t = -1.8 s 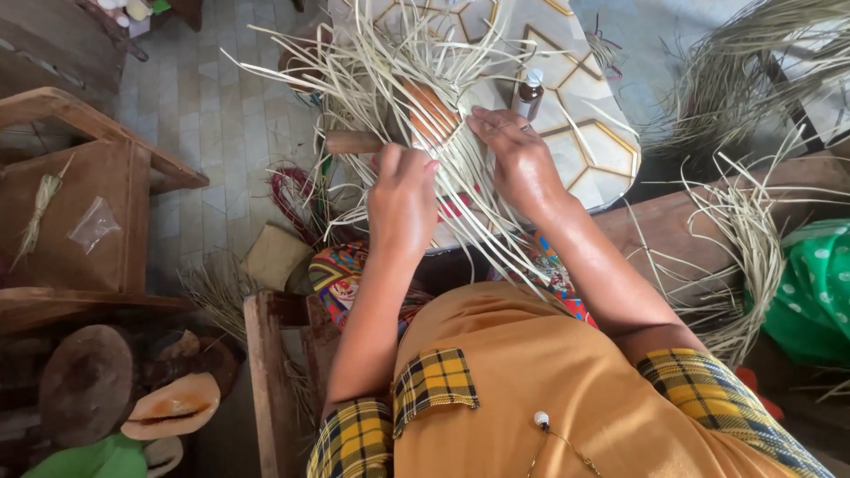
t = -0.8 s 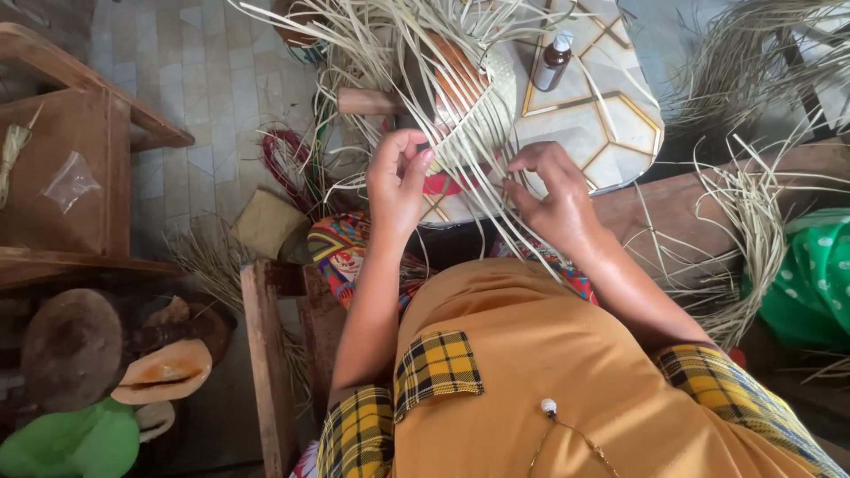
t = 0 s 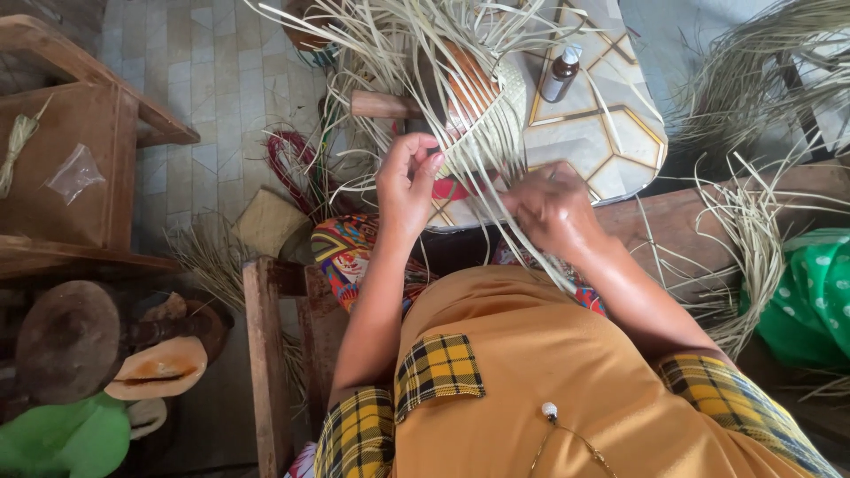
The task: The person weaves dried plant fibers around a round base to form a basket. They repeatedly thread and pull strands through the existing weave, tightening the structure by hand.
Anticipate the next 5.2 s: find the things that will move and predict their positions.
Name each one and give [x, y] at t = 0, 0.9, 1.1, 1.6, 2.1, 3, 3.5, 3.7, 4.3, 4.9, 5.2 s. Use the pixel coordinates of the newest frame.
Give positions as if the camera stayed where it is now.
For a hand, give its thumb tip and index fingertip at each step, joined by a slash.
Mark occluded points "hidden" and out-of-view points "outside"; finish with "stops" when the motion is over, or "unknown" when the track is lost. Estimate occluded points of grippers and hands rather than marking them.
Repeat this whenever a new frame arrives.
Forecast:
partly woven fiber basket on round wooden mold: [473, 101] [453, 102] [450, 102] [462, 107] [475, 103] [449, 103] [458, 90] [461, 86] [458, 88] [475, 91] [479, 90]
left hand: [440, 153]/[435, 143] [439, 159]/[429, 153] [440, 160]/[429, 155] [439, 158]/[436, 152] [447, 153]/[435, 152] [449, 156]/[436, 98] [450, 158]/[446, 120] [445, 157]/[442, 109] [455, 152]/[431, 91] [452, 144]/[442, 90] [447, 148]/[441, 90]
right hand: [508, 194]/[506, 203] [426, 154]/[429, 140] [423, 130]/[428, 133] [449, 212]/[453, 217] [479, 216]/[462, 216] [454, 133]/[452, 100] [449, 137]/[448, 126] [450, 130]/[445, 122] [447, 130]/[453, 123] [474, 168]/[492, 173] [469, 166]/[475, 162]

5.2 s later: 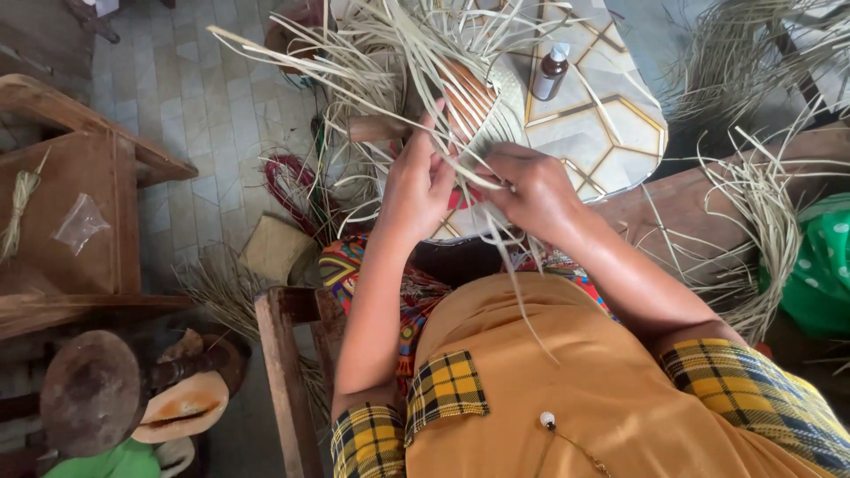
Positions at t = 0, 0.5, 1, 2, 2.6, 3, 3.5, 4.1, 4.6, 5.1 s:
left hand: [446, 163]/[435, 107] [457, 160]/[448, 108] [459, 160]/[450, 121] [468, 162]/[448, 98] [464, 158]/[444, 91] [463, 152]/[455, 100] [481, 145]/[472, 134] [470, 155]/[431, 82] [465, 152]/[439, 79] [469, 144]/[437, 85]
right hand: [472, 180]/[477, 175] [481, 137]/[480, 115] [454, 153]/[455, 143] [483, 196]/[471, 188] [483, 175]/[486, 184] [485, 125]/[495, 114] [468, 140]/[464, 127] [498, 203]/[497, 193] [498, 175]/[506, 187] [487, 108]/[493, 77]

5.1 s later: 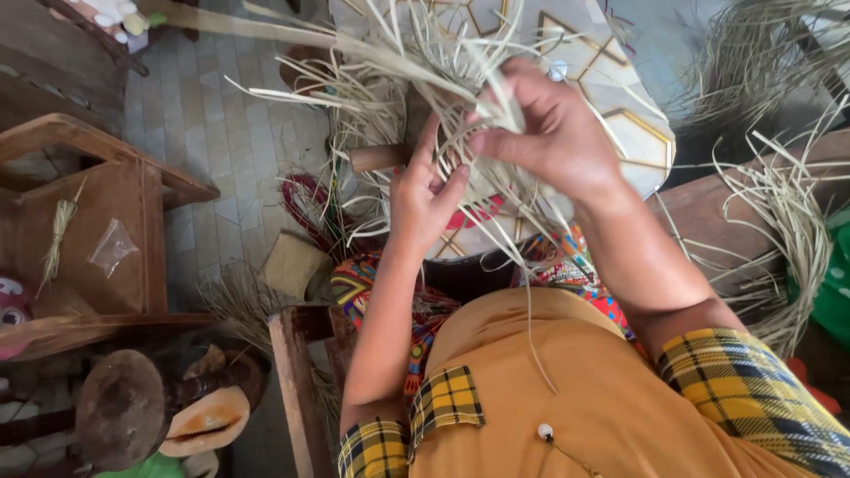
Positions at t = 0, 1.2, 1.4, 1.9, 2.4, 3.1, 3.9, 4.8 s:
left hand: [464, 170]/[430, 115] [470, 165]/[433, 110] [474, 161]/[452, 85] [467, 167]/[458, 89] [468, 164]/[457, 89] [473, 161]/[467, 105] [477, 150]/[456, 77] [476, 148]/[460, 83]
right hand: [470, 143]/[474, 114] [490, 194]/[504, 171] [509, 188]/[513, 181] [495, 181]/[494, 172] [494, 171]/[486, 184] [464, 156]/[463, 133] [501, 166]/[502, 136] [489, 178]/[512, 151]

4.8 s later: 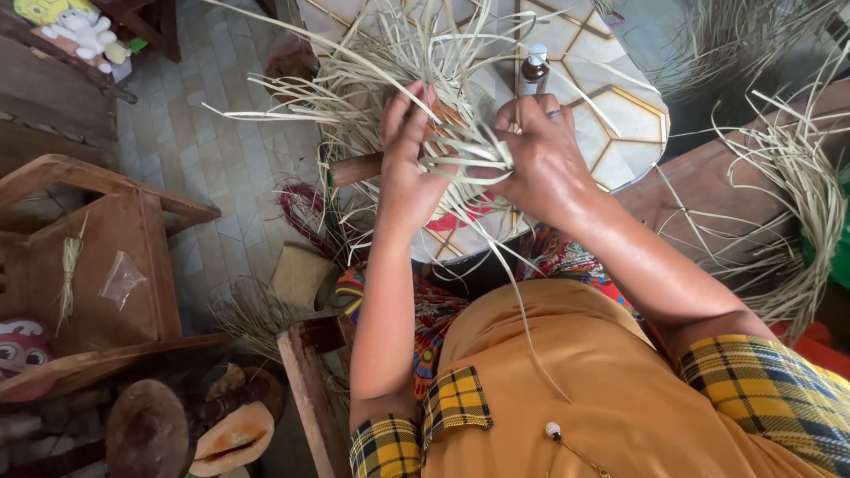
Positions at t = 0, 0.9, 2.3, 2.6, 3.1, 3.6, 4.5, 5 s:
left hand: [456, 152]/[430, 89] [451, 155]/[439, 102] [465, 144]/[419, 75] [455, 153]/[422, 75] [453, 148]/[427, 86] [460, 144]/[447, 85] [459, 143]/[448, 87] [455, 137]/[431, 78]
right hand: [473, 180]/[493, 151] [446, 132]/[427, 118] [492, 163]/[506, 165] [484, 162]/[488, 185] [457, 121]/[473, 106] [457, 141]/[461, 125] [490, 155]/[510, 150] [445, 110]/[441, 110]

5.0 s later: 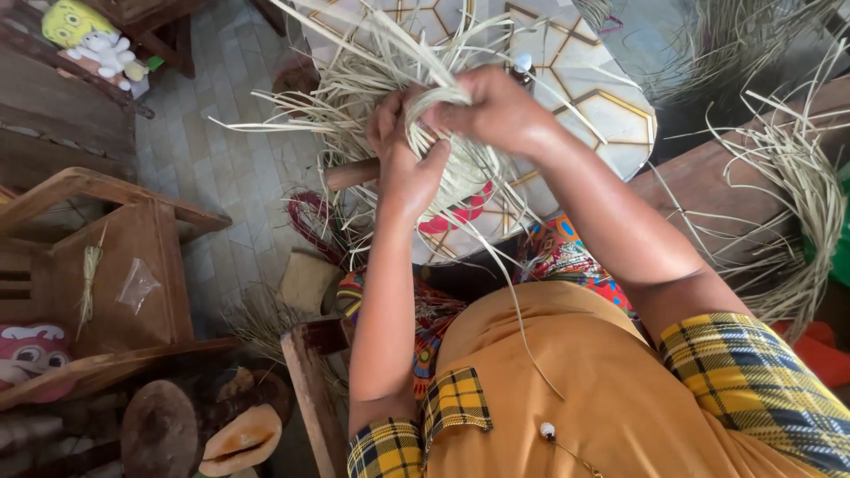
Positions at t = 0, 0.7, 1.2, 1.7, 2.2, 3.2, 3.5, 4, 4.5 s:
left hand: [441, 143]/[417, 88] [455, 129]/[436, 94] [446, 135]/[423, 85] [448, 145]/[382, 94] [450, 132]/[434, 83] [453, 135]/[436, 94] [449, 126]/[429, 79] [449, 137]/[432, 114] [460, 124]/[420, 98]
right hand: [427, 118]/[423, 118] [445, 134]/[444, 118] [467, 154]/[461, 129] [476, 164]/[491, 159] [426, 116]/[436, 124] [444, 116]/[464, 111] [466, 113]/[466, 101] [484, 160]/[538, 174] [441, 109]/[443, 108]

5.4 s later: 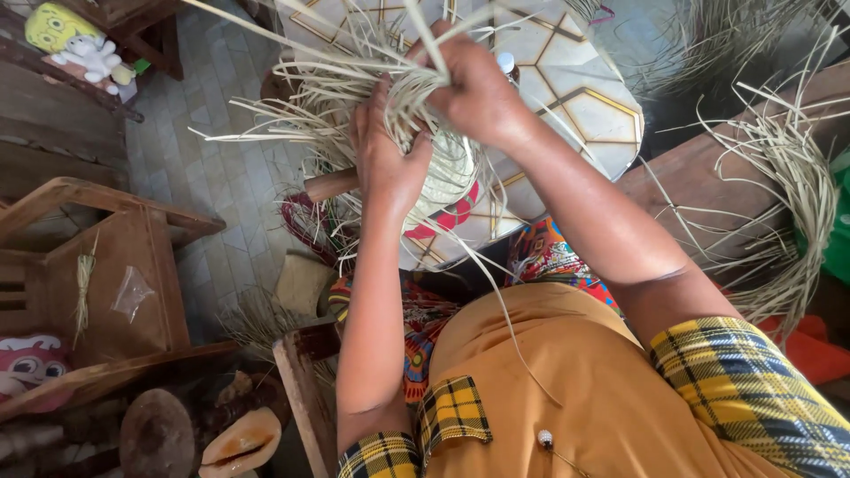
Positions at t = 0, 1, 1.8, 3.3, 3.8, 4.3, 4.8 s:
partly woven fiber basket on round wooden mold: [422, 143] [427, 145] [426, 144] [387, 153] [389, 149] [411, 144] [425, 144]
left hand: [423, 136]/[378, 78] [424, 129]/[405, 89] [431, 126]/[377, 66] [401, 225]/[396, 222] [284, 287]/[288, 275] [447, 228]/[452, 209] [407, 213]/[397, 215]
right hand: [423, 87]/[404, 75] [404, 109]/[399, 99] [414, 85]/[405, 67] [388, 217]/[374, 207] [378, 212]/[351, 190] [451, 107]/[442, 103] [450, 112]/[451, 105]

